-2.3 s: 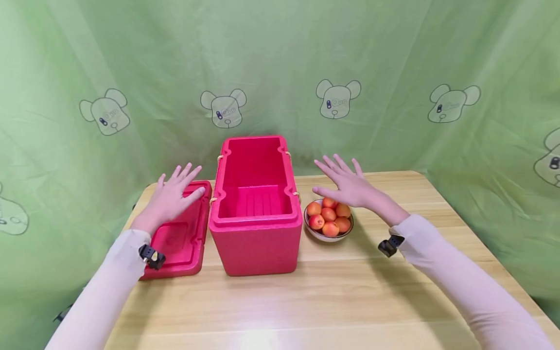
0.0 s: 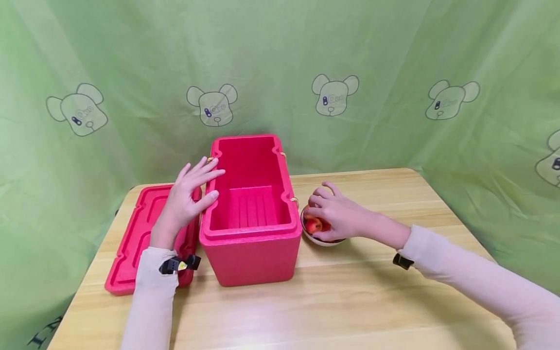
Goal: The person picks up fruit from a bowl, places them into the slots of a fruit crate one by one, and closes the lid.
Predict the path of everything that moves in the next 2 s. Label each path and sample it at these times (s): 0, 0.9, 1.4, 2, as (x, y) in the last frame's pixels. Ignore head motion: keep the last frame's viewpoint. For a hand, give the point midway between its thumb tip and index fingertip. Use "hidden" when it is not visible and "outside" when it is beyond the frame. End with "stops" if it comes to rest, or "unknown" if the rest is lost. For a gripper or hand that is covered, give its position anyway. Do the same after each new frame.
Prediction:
red-orange apricot: (313, 225) (314, 224) (316, 202) (290, 120)
right hand: (322, 224) (327, 223) (330, 200) (306, 122)

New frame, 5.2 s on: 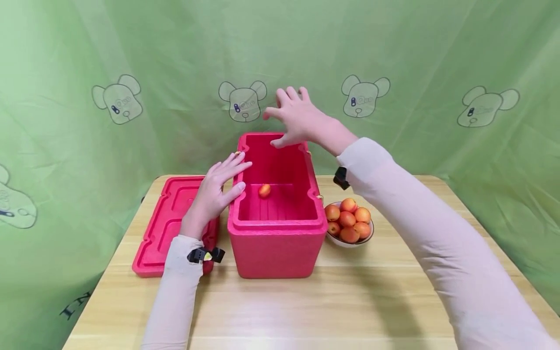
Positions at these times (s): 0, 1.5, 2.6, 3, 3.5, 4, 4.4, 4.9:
right hand: (283, 132) (348, 197) (344, 213) (346, 213) (347, 209) (347, 214) (346, 215) (346, 209)

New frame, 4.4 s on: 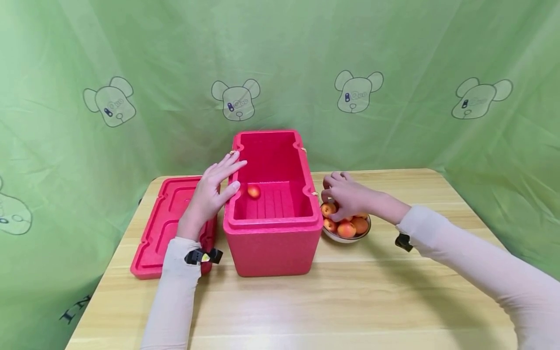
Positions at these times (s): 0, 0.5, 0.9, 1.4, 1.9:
orange apricot: (328, 209) (329, 203) (334, 187) (330, 160) (298, 134)
right hand: (343, 211) (343, 205) (348, 189) (344, 161) (313, 137)

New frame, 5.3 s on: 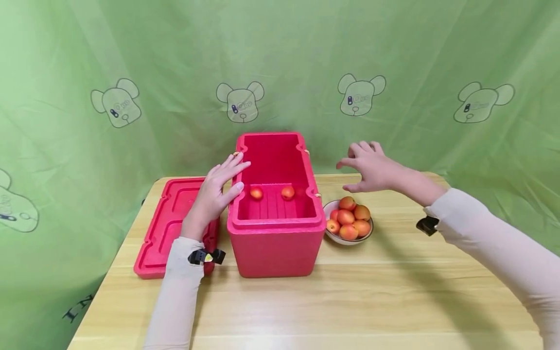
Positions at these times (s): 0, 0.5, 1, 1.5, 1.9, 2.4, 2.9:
orange apricot: (347, 203) (347, 203) (347, 203) (347, 204) (347, 198) (344, 172) (306, 142)
right hand: (354, 180) (361, 198) (361, 204) (361, 205) (362, 199) (358, 173) (321, 143)

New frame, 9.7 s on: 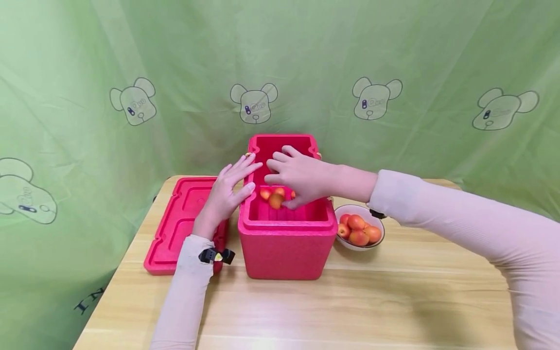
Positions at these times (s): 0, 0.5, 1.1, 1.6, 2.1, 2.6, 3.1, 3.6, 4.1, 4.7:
yellow-orange apricot: (276, 200) (286, 209) (299, 219) stops
red-orange apricot: (356, 222) (356, 222) (356, 222) (356, 222) (356, 222) (357, 221) (357, 219) (362, 189) (352, 145) (297, 150)
right hand: (291, 195) (293, 188) (349, 167) (368, 201) (371, 217) (368, 222) (369, 221) (372, 192) (364, 148) (307, 153)

